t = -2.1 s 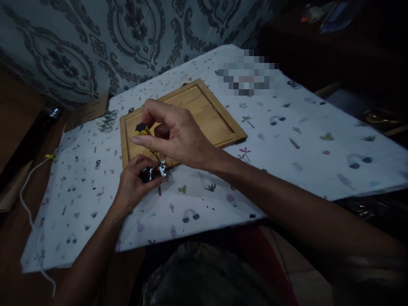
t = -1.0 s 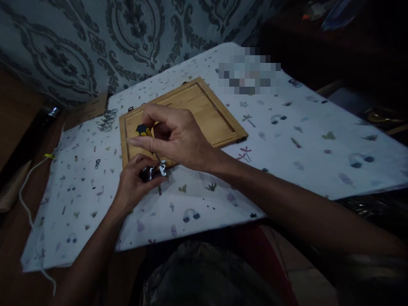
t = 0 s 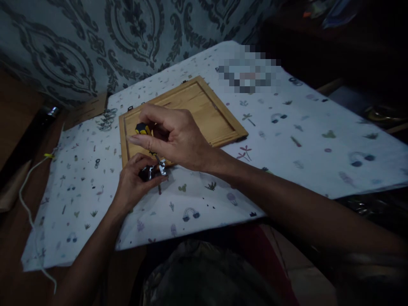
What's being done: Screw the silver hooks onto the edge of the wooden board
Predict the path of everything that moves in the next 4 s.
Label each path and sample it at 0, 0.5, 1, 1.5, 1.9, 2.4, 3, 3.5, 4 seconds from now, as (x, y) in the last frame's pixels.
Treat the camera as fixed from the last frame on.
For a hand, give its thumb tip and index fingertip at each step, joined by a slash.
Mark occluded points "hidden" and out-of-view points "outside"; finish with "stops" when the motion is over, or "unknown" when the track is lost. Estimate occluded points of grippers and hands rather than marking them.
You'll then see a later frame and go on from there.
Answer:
right hand: (120, 133)/(149, 139) (117, 149)/(129, 146) (115, 147)/(146, 138) (117, 143)/(135, 147) (120, 144)/(142, 145) (113, 144)/(148, 140) (124, 126)/(150, 130) (125, 129)/(144, 132) (125, 130)/(146, 132)

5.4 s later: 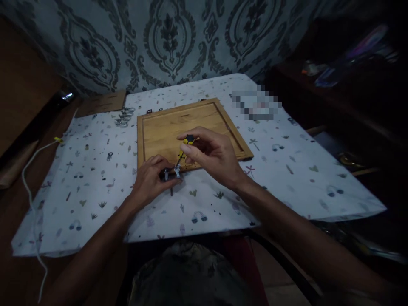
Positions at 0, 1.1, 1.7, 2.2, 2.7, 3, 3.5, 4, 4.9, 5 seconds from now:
yellow and black screwdriver: (184, 151) (193, 152) (189, 151) (187, 147) (188, 152) (191, 151) (184, 151) (182, 151) (186, 149) (187, 147)
right hand: (176, 146)/(178, 141) (190, 148)/(197, 149) (178, 153)/(187, 155) (179, 149)/(172, 143) (175, 155)/(187, 153) (182, 156)/(186, 152) (174, 152)/(187, 151) (171, 152)/(184, 155) (179, 148)/(185, 147) (179, 148)/(185, 147)

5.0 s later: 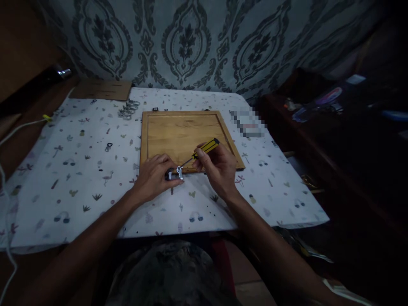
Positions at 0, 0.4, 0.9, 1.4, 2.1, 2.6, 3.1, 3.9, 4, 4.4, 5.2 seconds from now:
yellow and black screwdriver: (201, 151) (192, 153) (189, 156) (187, 152) (193, 156) (190, 156) (186, 157) (182, 153) (184, 155) stops
right hand: (195, 150)/(197, 150) (181, 157)/(193, 161) (182, 156)/(187, 153) (182, 150)/(186, 142) (190, 151)/(198, 153) (183, 152)/(193, 155) (178, 155)/(185, 155) (180, 152)/(183, 142) (182, 152)/(184, 147) (179, 153)/(195, 156) (182, 151)/(192, 155)

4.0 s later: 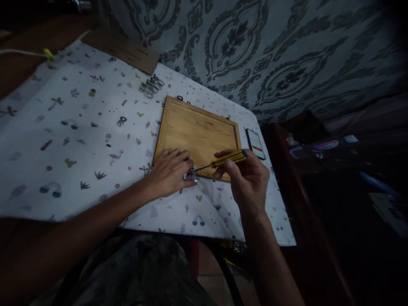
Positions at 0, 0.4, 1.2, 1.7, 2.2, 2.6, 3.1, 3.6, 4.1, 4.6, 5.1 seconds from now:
right hand: (224, 158)/(223, 152) (220, 157)/(231, 165) (224, 157)/(229, 164) (222, 153)/(226, 150) (221, 154)/(229, 160) (225, 155)/(228, 155) (237, 156)/(239, 161) (228, 158)/(234, 162) (228, 162)/(234, 161) (229, 160)/(235, 164) (225, 159)/(228, 162)

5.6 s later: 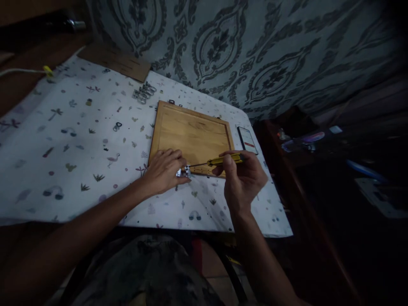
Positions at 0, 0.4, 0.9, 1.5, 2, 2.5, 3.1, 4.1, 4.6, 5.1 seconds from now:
right hand: (224, 154)/(224, 156) (219, 152)/(220, 155) (213, 156)/(214, 158) (210, 150)/(220, 156) (212, 155)/(213, 152) (211, 152)/(215, 159) (218, 158)/(217, 157) (215, 158)/(215, 159) (205, 156)/(215, 165) (208, 153)/(217, 166)

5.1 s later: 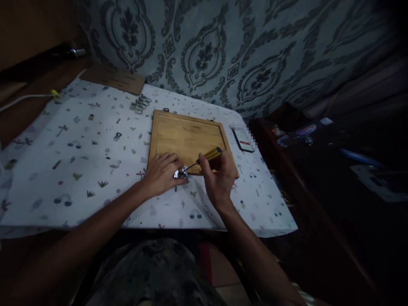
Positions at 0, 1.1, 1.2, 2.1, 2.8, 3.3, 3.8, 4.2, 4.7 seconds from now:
left hand: (186, 180)/(181, 170) (220, 148)/(215, 151) (220, 147)/(215, 151) (210, 159)/(205, 148) (178, 177)/(175, 166) (178, 177)/(174, 167) (179, 177)/(174, 168) (178, 179)/(175, 165) (219, 151)/(219, 148)
right hand: (200, 154)/(210, 164) (187, 173)/(192, 174) (185, 176)/(189, 176) (196, 159)/(195, 164) (197, 158)/(194, 159) (198, 157)/(195, 160) (197, 157)/(194, 160) (197, 157)/(194, 159) (197, 158)/(195, 164)

